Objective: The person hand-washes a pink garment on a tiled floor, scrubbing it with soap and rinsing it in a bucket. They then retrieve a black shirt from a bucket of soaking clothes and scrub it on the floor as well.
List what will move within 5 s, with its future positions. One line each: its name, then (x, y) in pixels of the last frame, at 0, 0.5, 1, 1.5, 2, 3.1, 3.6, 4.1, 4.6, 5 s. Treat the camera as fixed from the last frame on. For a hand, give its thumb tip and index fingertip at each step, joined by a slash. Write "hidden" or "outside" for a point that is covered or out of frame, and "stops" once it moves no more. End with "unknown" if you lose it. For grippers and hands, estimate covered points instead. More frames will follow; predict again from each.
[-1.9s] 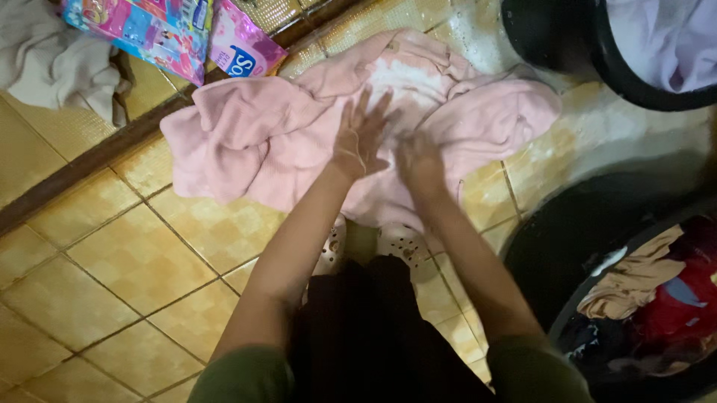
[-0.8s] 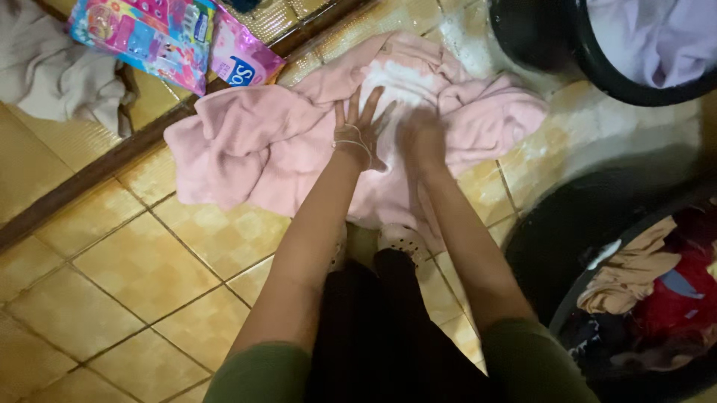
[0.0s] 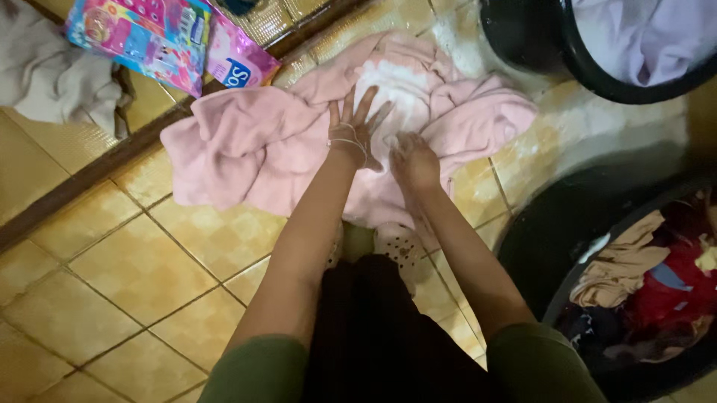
pink garment: (319, 134) (319, 135) (316, 131) (316, 133) (349, 130) (310, 130) (309, 129) (309, 124) (304, 120) (304, 118)
small scrub brush: (400, 146) (404, 116) (399, 120) (393, 161) (432, 149) (384, 100) (378, 95) (380, 83) (370, 74) (368, 114)
left hand: (380, 173)/(389, 102) (378, 171)/(383, 99) (377, 170)/(382, 95) (374, 169)/(377, 91) (367, 167)/(353, 103) (374, 144)/(357, 79) (362, 114)/(355, 71) (367, 134)/(358, 70) (363, 132)/(354, 65) (359, 103)/(355, 60)
right hand: (395, 142)/(401, 133) (398, 115)/(403, 118) (393, 118)/(398, 124) (389, 162)/(393, 156) (420, 150)/(429, 139) (375, 98)/(386, 100) (370, 95)/(379, 91) (374, 89)/(378, 85) (367, 77)/(371, 73) (365, 109)/(365, 99)

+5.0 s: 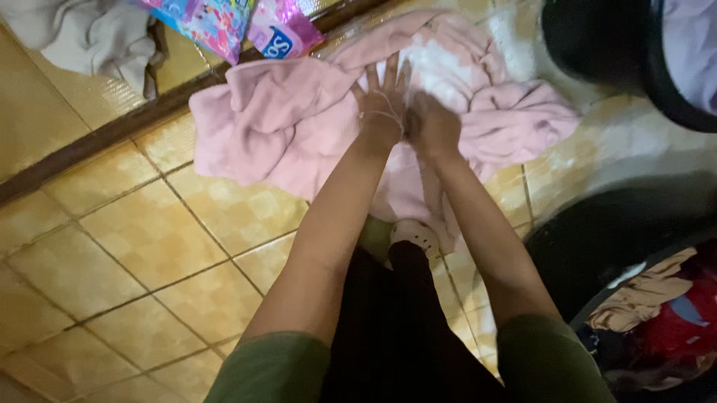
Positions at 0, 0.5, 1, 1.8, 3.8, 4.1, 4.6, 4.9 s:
pink garment: (345, 112) (344, 111) (346, 113) (399, 131) outside (546, 45) (501, 84) (473, 108)
small scrub brush: (414, 114) (415, 119) (413, 124) (515, 162) hidden hidden hidden hidden
left hand: (404, 102)/(406, 58) (409, 105)/(406, 56) (404, 109)/(404, 60) (371, 108)/(377, 69) unknown
right hand: (412, 109)/(414, 98) (410, 120)/(412, 110) (407, 127)/(410, 114) (511, 157)/(526, 153) outside outside unknown

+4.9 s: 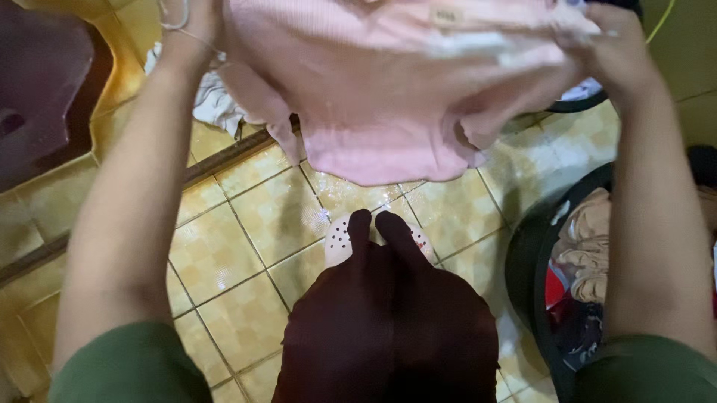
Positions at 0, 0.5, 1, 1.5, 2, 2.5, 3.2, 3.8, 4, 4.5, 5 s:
pink garment: (387, 84) (373, 133) (374, 131) (458, 89) (414, 43) (442, 115) (415, 106) (470, 135) (460, 157) (426, 132) (376, 130)
left hand: outside (294, 115)/(290, 105) (411, 195)/(403, 171) (415, 116)/(379, 77) (440, 74)/(401, 35) (374, 186)/(371, 158) (394, 130)/(382, 106) (459, 219)/(492, 210) (474, 242)/(493, 239) (452, 218)/(464, 212) (396, 211)/(407, 198)
right hand: (563, 45)/(561, 26) (464, 118)/(469, 111) (409, 150)/(413, 139) (454, 120)/(462, 84) (451, 129)/(427, 118) (490, 117)/(493, 105) (437, 116)/(452, 94) (433, 144)/(430, 113) (425, 151)/(424, 121) (420, 130)/(429, 106) (390, 129)/(398, 107)

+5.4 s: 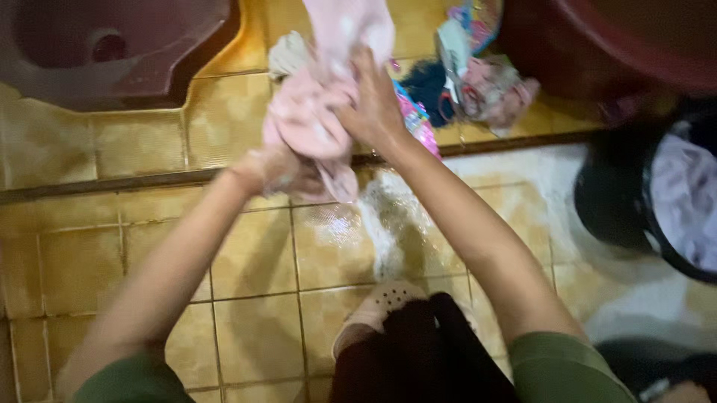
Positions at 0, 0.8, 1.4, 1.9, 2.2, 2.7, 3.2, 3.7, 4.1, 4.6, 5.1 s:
pink garment: (322, 106) (274, 66) (329, 49) stops
left hand: (307, 198)/(333, 190) (287, 90)/(240, 67) (492, 121)/(502, 78) outside (549, 394)/(582, 382) (541, 388)/(565, 378) outside outside outside outside outside
right hand: (343, 103)/(354, 60) (417, 197)/(408, 160) outside outside outside outside outside outside outside outside outside

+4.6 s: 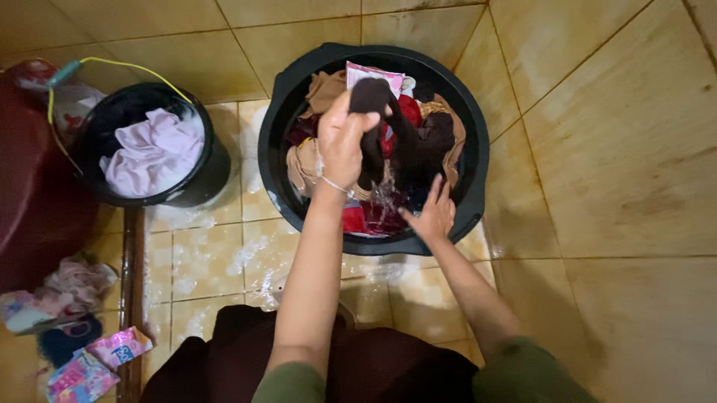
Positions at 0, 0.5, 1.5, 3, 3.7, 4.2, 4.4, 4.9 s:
long dark sock: (375, 112) (351, 130) (321, 173) stops
black garment: hidden hidden (413, 217) (399, 166) (370, 193) (365, 197) (365, 200) (348, 186)
left hand: (372, 118)/(384, 97) (316, 92)/(316, 74) (375, 218)/(377, 211) (359, 153)/(357, 131) (336, 212)/(336, 186) (343, 222)/(340, 216) (338, 217)/(336, 216) (342, 201)/(340, 202)
right hand: (401, 212)/(438, 174) (411, 186)/(418, 178) (395, 219)/(399, 190) (423, 164)/(432, 152) (377, 219)/(385, 196) (367, 217)/(380, 207) (365, 214)/(378, 201) (367, 209)/(373, 197)

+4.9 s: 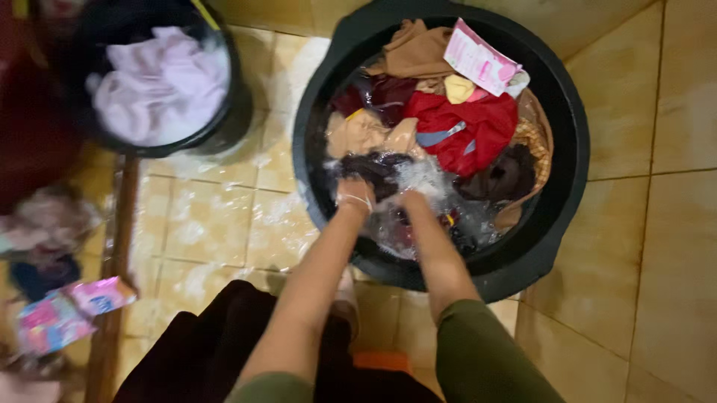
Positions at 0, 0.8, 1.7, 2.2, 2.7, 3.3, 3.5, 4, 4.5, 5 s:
black garment: (379, 174) (417, 278) (443, 240) (412, 211) (432, 201) (420, 200) (430, 206) (465, 214) stops
small yellow and pink cloth: (458, 88) (458, 88) (458, 88) (458, 88) (458, 88) (435, 99) (435, 104) (402, 220) (386, 219) (409, 206)
left hand: (370, 193)/(366, 192) (390, 193)/(386, 182) (387, 216)/(389, 203) (381, 223)/(382, 212) (389, 219)/(388, 213) (389, 231)/(387, 225) (392, 224)/(388, 217) (390, 225)/(386, 214) (391, 212)/(389, 205) (399, 220)/(399, 194)
right hand: (392, 203)/(402, 188) (431, 234)/(440, 222) (433, 227)/(443, 215) (411, 237)/(418, 217) (450, 116)/(456, 106) (434, 100)/(438, 101) (439, 119)/(442, 112) (418, 226)/(417, 217) (384, 216)/(386, 205) (421, 195)/(425, 200)

